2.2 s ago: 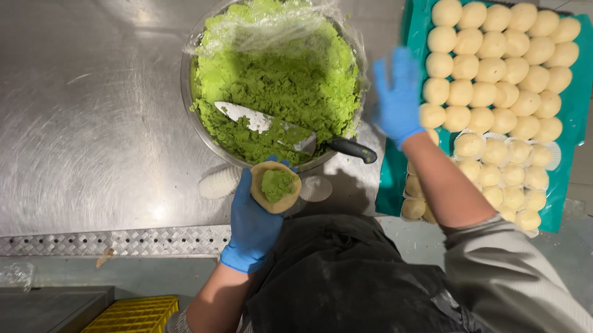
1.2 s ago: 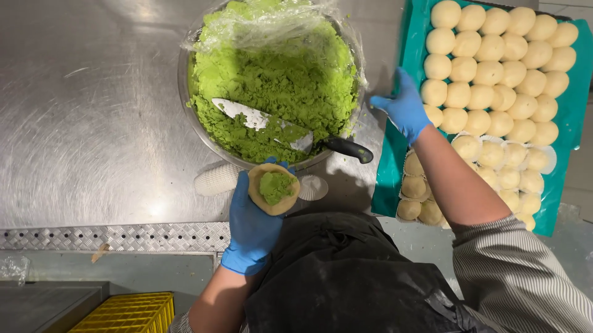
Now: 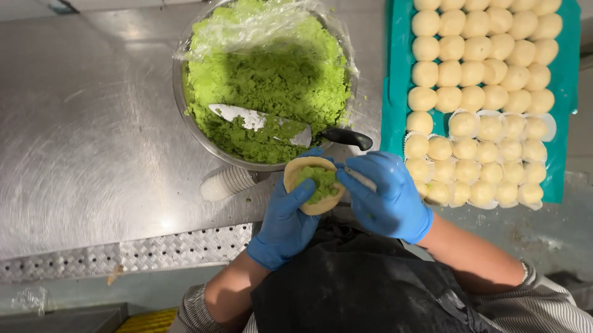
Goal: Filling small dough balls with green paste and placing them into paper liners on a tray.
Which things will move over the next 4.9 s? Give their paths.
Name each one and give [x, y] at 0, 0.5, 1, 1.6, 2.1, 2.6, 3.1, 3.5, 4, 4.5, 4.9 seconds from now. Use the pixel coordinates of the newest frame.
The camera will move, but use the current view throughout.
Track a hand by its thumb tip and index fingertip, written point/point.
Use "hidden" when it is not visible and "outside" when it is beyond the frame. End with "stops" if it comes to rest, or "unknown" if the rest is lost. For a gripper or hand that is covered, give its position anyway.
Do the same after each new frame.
dough ball with green filling: [314, 185] [313, 192] [316, 207] [365, 204] [458, 218] [499, 227] [490, 203] [495, 223] [501, 227] [497, 208] [501, 219]
left hand: [309, 182]/[322, 163] [311, 189]/[322, 164] [310, 201]/[326, 180] [375, 212]/[383, 189] [472, 226]/[478, 206] [513, 221]/[510, 217] [522, 207]/[505, 174] [516, 220]/[509, 188] [516, 225]/[516, 213] [518, 208]/[517, 186] [510, 218]/[509, 200]
right hand: [356, 197]/[338, 172] [327, 209]/[326, 180] [342, 226]/[337, 212] [390, 206]/[386, 198] [474, 223]/[472, 203] [515, 233]/[503, 199] [498, 199]/[501, 197] [501, 227]/[503, 207] [514, 244]/[519, 230] [506, 209]/[509, 200] [514, 236]/[521, 220]

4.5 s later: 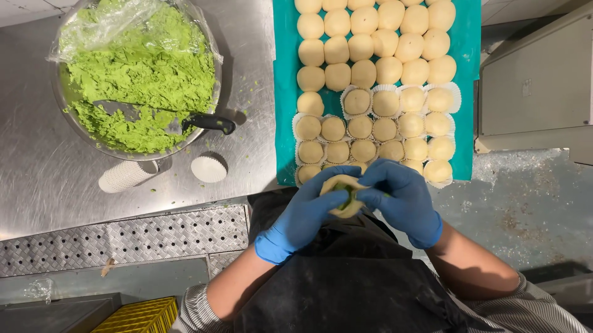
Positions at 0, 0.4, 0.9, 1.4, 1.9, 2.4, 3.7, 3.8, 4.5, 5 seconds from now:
dough ball with green filling: [342, 196] [343, 207] [339, 193] [344, 205] [342, 203] [330, 210] [336, 226] [335, 228] [338, 215] [337, 212]
left hand: [342, 194]/[358, 172] [347, 206]/[360, 187] [339, 195]/[352, 171] [345, 204]/[353, 186] [345, 208]/[355, 196] [299, 186]/[355, 166] [295, 172]/[370, 170] [297, 170]/[371, 171] [297, 169]/[352, 154] [304, 172]/[362, 162]
right hand: [361, 197]/[366, 187] [356, 224]/[359, 207] [353, 201]/[355, 180] [355, 215]/[358, 198] [355, 227]/[354, 213] [340, 225]/[358, 204] [332, 256]/[340, 230] [332, 255]/[347, 234] [336, 225]/[350, 209] [333, 222]/[346, 209]

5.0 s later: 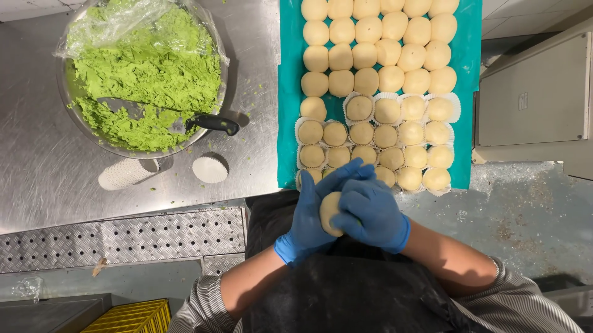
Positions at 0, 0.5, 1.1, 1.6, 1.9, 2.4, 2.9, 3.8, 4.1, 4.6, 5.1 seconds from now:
dough ball with green filling: [335, 214] [350, 209] [337, 196] [334, 213] [322, 200] [326, 223] [301, 208] [271, 159] [271, 159] [271, 159] [279, 149]
white fluted paper liner: hidden hidden hidden hidden hidden hidden hidden [216, 176] [223, 177] [221, 177] [208, 196]
left hand: [305, 171]/[362, 163] [374, 230]/[364, 160] [341, 207]/[342, 157] [338, 197]/[351, 195] [305, 174]/[322, 185] [266, 176]/[335, 137] [247, 184]/[299, 159] [152, 210]/[173, 195] [165, 207]/[185, 196] [194, 200]/[199, 184] [201, 187]/[213, 177]
right hand: [332, 222]/[345, 209] [352, 188]/[357, 189] [362, 189]/[345, 172] [381, 203]/[341, 177] [392, 187]/[361, 173] [310, 252]/[314, 216] [279, 234]/[272, 192] [228, 181]/[235, 169] [230, 172]/[237, 171] [234, 174]/[236, 167] [273, 160]/[274, 140]

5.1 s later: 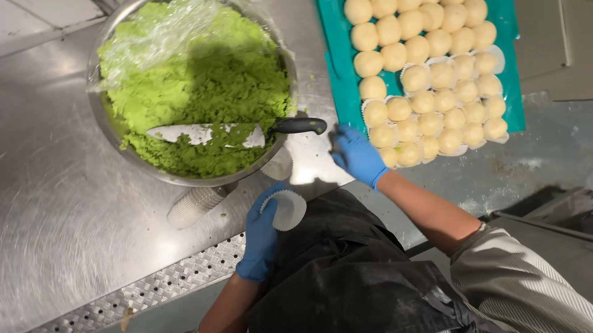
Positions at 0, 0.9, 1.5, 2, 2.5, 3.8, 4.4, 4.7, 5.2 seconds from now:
dough ball with green filling: [338, 142] [430, 133] [421, 104] [400, 87] [399, 77] stops
pale dough ball: [372, 89] [372, 89] [372, 89] [372, 89] hidden [461, 72] [491, 96] [460, 106] [474, 126]
white fluted paper liner: [285, 209] [423, 130] [415, 110] [393, 93] hidden [403, 75] stops
left hand: [273, 202]/[279, 187] [402, 131]/[415, 126] [386, 101]/[382, 91] [359, 98]/[348, 79] [350, 92]/[340, 78] [369, 109]/[353, 94] [351, 108]/[354, 89] [472, 116]/[464, 82] [460, 137]/[454, 111]
right hand: [334, 154]/[332, 133] [425, 141]/[423, 118] [428, 89]/[416, 78] [390, 90]/[391, 71] [379, 86]/[379, 68] [481, 70]/[461, 54] [510, 92]/[490, 76] [472, 115]/[464, 94] [487, 118]/[486, 107]

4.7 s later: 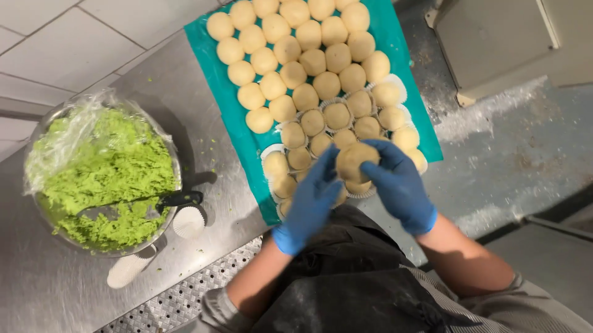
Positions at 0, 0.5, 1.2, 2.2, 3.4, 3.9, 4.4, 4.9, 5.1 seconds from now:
pale dough ball: [357, 163] [341, 194] [349, 208] [342, 208] [337, 224] [306, 243] [211, 280] [164, 274] [154, 273]
black-handled kitchen knife: [141, 207] [141, 207] [141, 207] [141, 207] [141, 207] [141, 207] [141, 207] [173, 208] [165, 198]
left hand: [341, 184]/[334, 150] [329, 206]/[325, 179] [333, 210]/[338, 191] [330, 217]/[325, 208] [329, 236]/[323, 227] [295, 249]/[296, 234] [205, 282]/[208, 273] [129, 284]/[157, 263] [117, 284]/[146, 261]
right hand: [365, 172]/[362, 149] [348, 187]/[350, 175] [354, 205]/[351, 191] [347, 212]/[344, 186] [339, 230]/[335, 206] [305, 257]/[296, 230] [222, 278]/[211, 266] [217, 210]/[215, 186] [198, 202]/[200, 183]

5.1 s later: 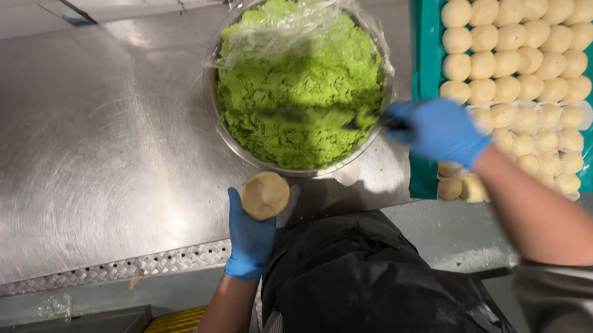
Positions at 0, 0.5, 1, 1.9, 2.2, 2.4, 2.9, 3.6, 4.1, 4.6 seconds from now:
pale dough ball: [265, 195] [257, 193] [252, 195] [248, 199] [248, 193] [262, 169] [282, 156] [299, 169] [290, 168] [279, 164]
black-handled kitchen knife: [341, 118] [373, 78] [349, 125] [339, 84] stops
lump of green paste: hidden hidden hidden hidden [270, 106] [289, 119] [288, 156] [296, 165] [286, 165] [275, 165]
left hand: [229, 193]/[255, 179] [221, 192]/[251, 177] [215, 195]/[245, 179] [210, 201]/[241, 182] [212, 196]/[244, 177] [232, 167]/[260, 149] [264, 150]/[285, 131] [299, 178]/[306, 144] [290, 167]/[298, 142] [255, 163]/[272, 144]
right hand: [385, 136]/[384, 118] [418, 72]/[419, 62] [401, 154]/[383, 130] [260, 121]/[246, 103] [276, 117]/[266, 94] [298, 124]/[282, 96] [292, 172]/[283, 151] [317, 157]/[303, 145] [308, 173]/[295, 159] [317, 143]/[310, 128]

